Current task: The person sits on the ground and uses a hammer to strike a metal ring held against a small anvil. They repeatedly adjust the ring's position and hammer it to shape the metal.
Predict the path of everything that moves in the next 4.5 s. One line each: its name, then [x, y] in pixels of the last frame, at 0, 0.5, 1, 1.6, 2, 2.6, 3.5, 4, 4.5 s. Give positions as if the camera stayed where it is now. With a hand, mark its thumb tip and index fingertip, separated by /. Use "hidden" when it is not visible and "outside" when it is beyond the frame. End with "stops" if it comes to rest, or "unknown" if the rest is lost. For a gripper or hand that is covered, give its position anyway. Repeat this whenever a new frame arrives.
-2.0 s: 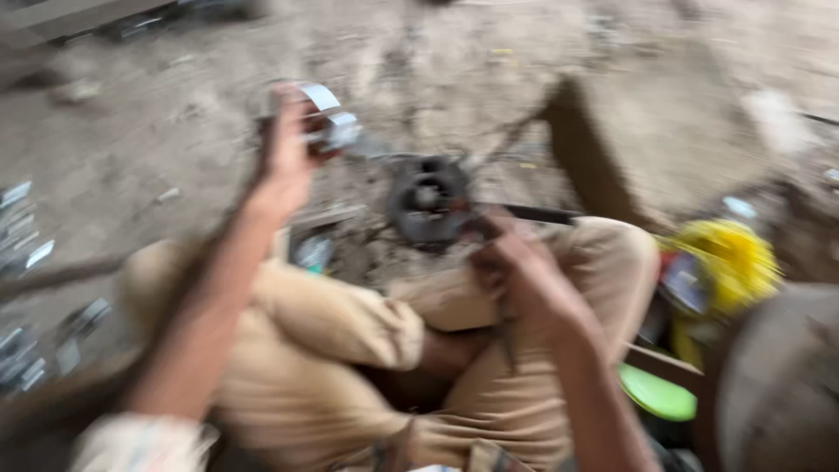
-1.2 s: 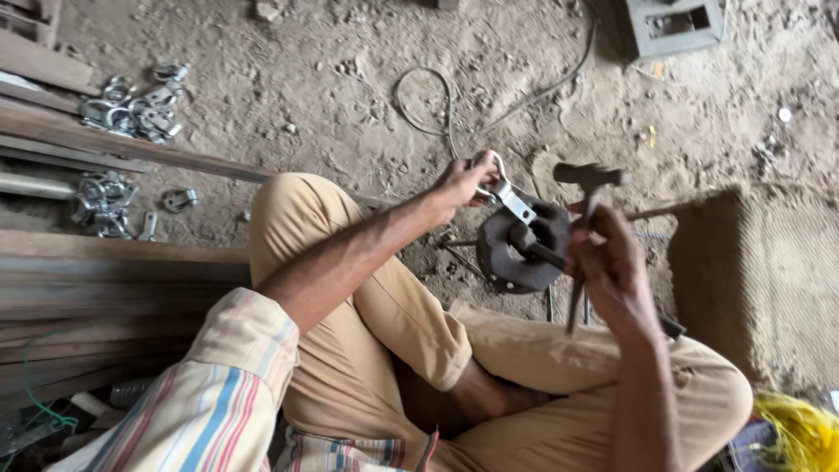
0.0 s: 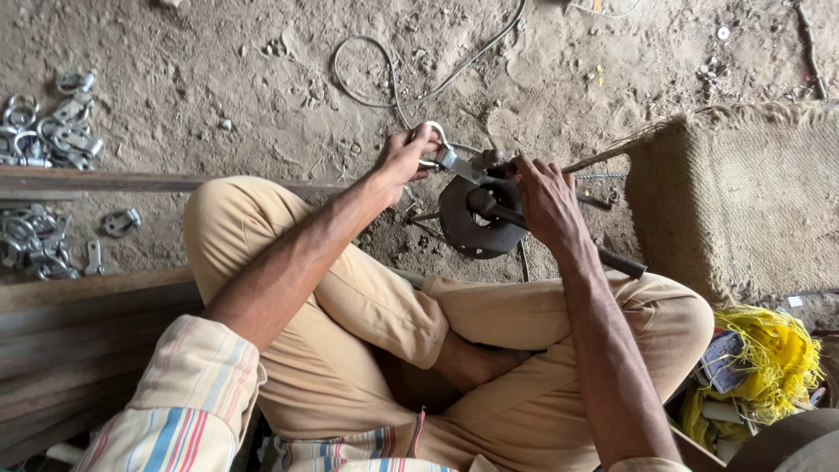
shiny metal ring with strap: [443, 153] [434, 147] [441, 153] [443, 151] [443, 148] [431, 135] [492, 146] [499, 165] [498, 168]
small hammer with thin metal handle: [540, 181] [544, 170] [559, 172] [560, 180] [573, 178] [765, 176] [755, 195] stops
left hand: [421, 128]/[434, 141] [409, 123]/[424, 134] [418, 128]/[431, 138] [421, 126]/[433, 135] [420, 126]/[433, 136] [418, 113]/[425, 114] [474, 118]/[478, 130] [483, 144]/[486, 135] [486, 151]/[488, 141]
right hand: [520, 174]/[514, 165] [516, 173]/[509, 158] [532, 169]/[524, 158] [526, 175]/[519, 163] [535, 173]/[533, 160] [721, 153]/[729, 144] [505, 184]/[525, 131] [522, 196]/[529, 161] [535, 184]/[532, 187]

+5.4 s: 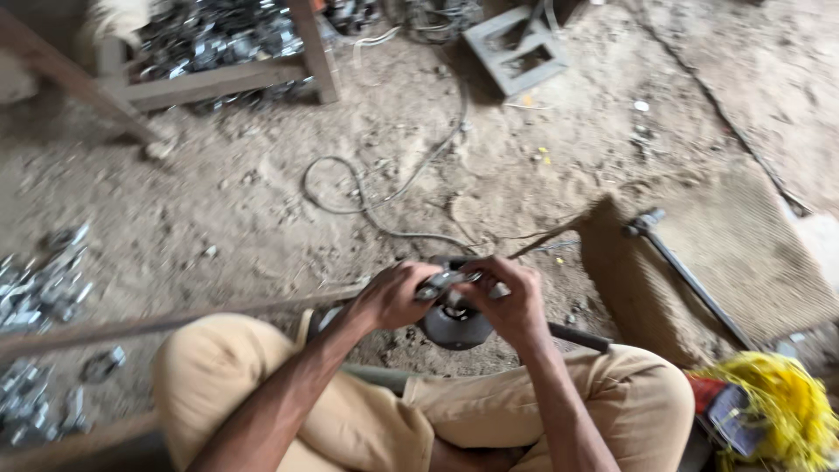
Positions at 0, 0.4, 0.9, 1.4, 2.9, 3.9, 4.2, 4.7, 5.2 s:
shiny metal ring with strap: [443, 283] [444, 280] [438, 266] [431, 257] [468, 241] [468, 252] [466, 255] [463, 255] [467, 250]
left hand: [438, 295]/[439, 281] [448, 288]/[446, 267] [441, 280]/[425, 266] [429, 276]/[424, 232] [446, 253]/[443, 251] [445, 257]/[450, 265] [442, 251]/[448, 270] [437, 254]/[458, 270] [440, 255]/[459, 272]
right hand: [458, 288]/[467, 267] [454, 292]/[469, 269] [459, 276]/[466, 257] [460, 280]/[463, 261] [479, 254]/[475, 246] [465, 275]/[468, 254] [457, 280]/[465, 261] [460, 281]/[466, 261] [460, 274]/[465, 252]

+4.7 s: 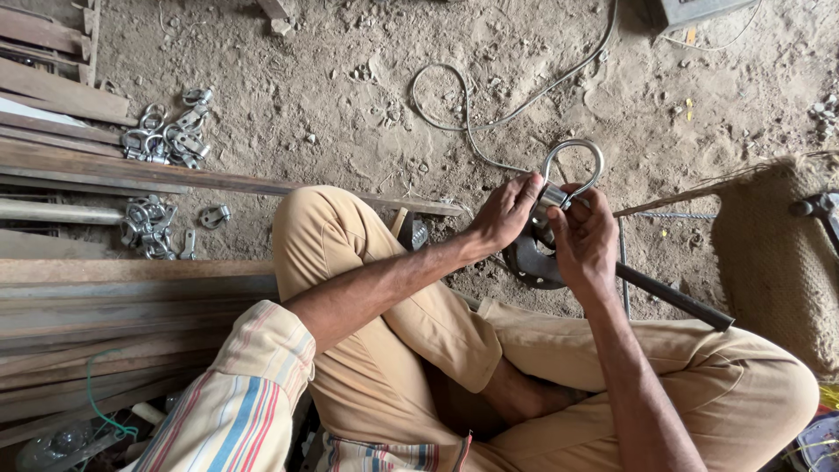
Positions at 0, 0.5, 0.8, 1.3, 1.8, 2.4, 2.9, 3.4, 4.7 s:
shiny metal ring with strap: [562, 185] [570, 180] [562, 184] [537, 185] [527, 179] [536, 165] [535, 191] [552, 193] [489, 160]
left hand: [535, 178]/[549, 201] [536, 180]/[550, 203] [548, 167]/[569, 176] [547, 159]/[559, 171] [563, 196]/[560, 191] [557, 156]/[546, 145] [530, 174]/[529, 167] [541, 180]/[534, 169] [485, 147]/[479, 147]
right hand: [553, 212]/[564, 192] [557, 203]/[569, 181] [574, 187]/[557, 184] [570, 184]/[565, 169] [539, 175]/[533, 170] [508, 204]/[494, 204] [513, 231]/[516, 232] [522, 227]/[520, 231] [566, 232]/[587, 240]

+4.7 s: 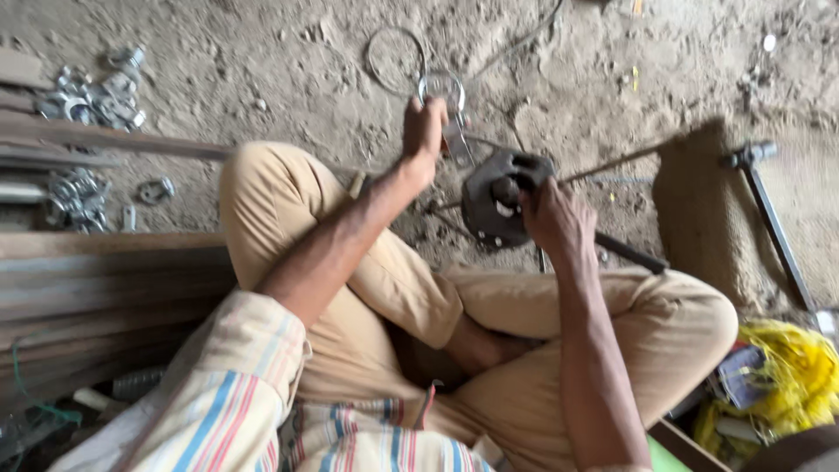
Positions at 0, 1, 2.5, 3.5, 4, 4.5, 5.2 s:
shiny metal ring with strap: [448, 115] [454, 139] [460, 142] [452, 141] stops
large ball-peen hammer with dark handle: [577, 227] [561, 195] [554, 209] [536, 199] [545, 191] [541, 196] [538, 196]
left hand: [445, 100]/[438, 101] [458, 132]/[448, 138] [463, 136]/[451, 136] [457, 136]/[444, 136] stops
right hand: [525, 186]/[544, 195] [508, 186]/[524, 179] [513, 191]/[524, 175] [503, 181]/[509, 168] [521, 171]/[521, 162] [511, 177]/[514, 167] [504, 183]/[508, 174]

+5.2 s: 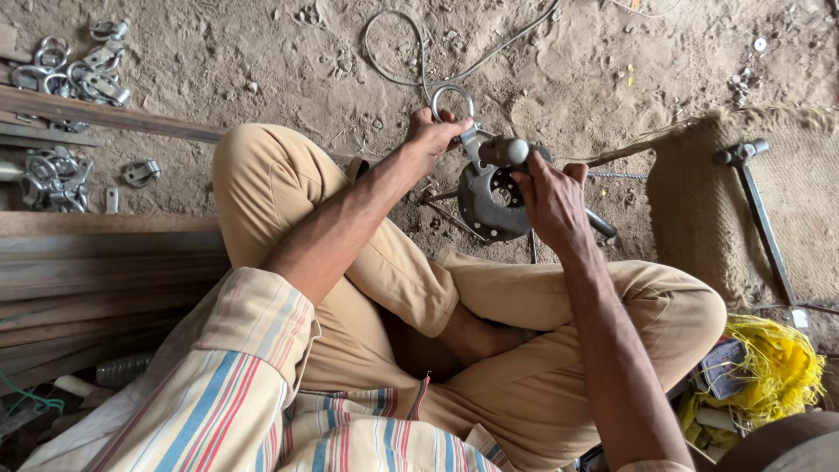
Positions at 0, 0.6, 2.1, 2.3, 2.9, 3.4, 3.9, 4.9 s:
large ball-peen hammer with dark handle: [551, 187] [548, 204] [551, 204] stops
left hand: [466, 125]/[451, 124] [449, 96]/[440, 108] [446, 105]/[434, 109] [448, 106]/[436, 111] [448, 104]/[440, 112] [447, 104]/[441, 111] [448, 94]/[449, 106] [447, 98]/[441, 106]
right hand: [517, 173]/[521, 164] [507, 188]/[511, 170] [506, 192]/[511, 172] [504, 195]/[509, 172] stops

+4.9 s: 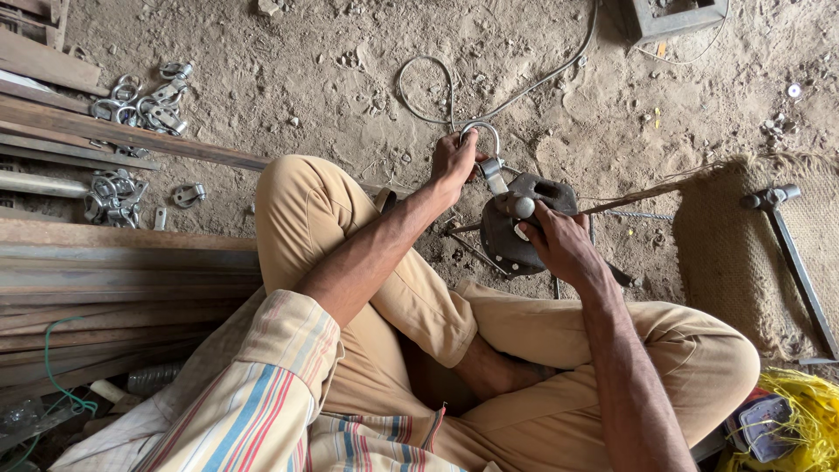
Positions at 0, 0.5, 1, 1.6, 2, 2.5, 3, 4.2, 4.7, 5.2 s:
shiny metal ring with strap: [486, 157] [487, 158] [485, 160] [489, 170] [487, 171] [487, 173] [485, 168] [471, 165] [470, 172] [438, 159]
large ball-peen hammer with dark handle: [570, 241] [570, 242] [570, 241] [580, 229] [578, 234] [574, 237] [572, 237] [564, 213] [553, 218] [529, 213]
left hand: [472, 132]/[466, 140] [474, 136]/[475, 150] [478, 139]/[468, 145] [472, 136]/[472, 154] [472, 136]/[470, 150] [469, 136]/[467, 148] [474, 138]/[469, 149] [468, 129]/[458, 142] [472, 137]/[467, 152] [443, 125]/[436, 139]
right hand: [522, 228]/[528, 208] [523, 228]/[528, 212] [523, 226]/[530, 204] [547, 199]/[548, 174] [516, 211]/[539, 179] [517, 214]/[536, 185] [532, 235]/[547, 203] [577, 216]/[584, 233] [564, 220]/[584, 238] [528, 224]/[537, 223]

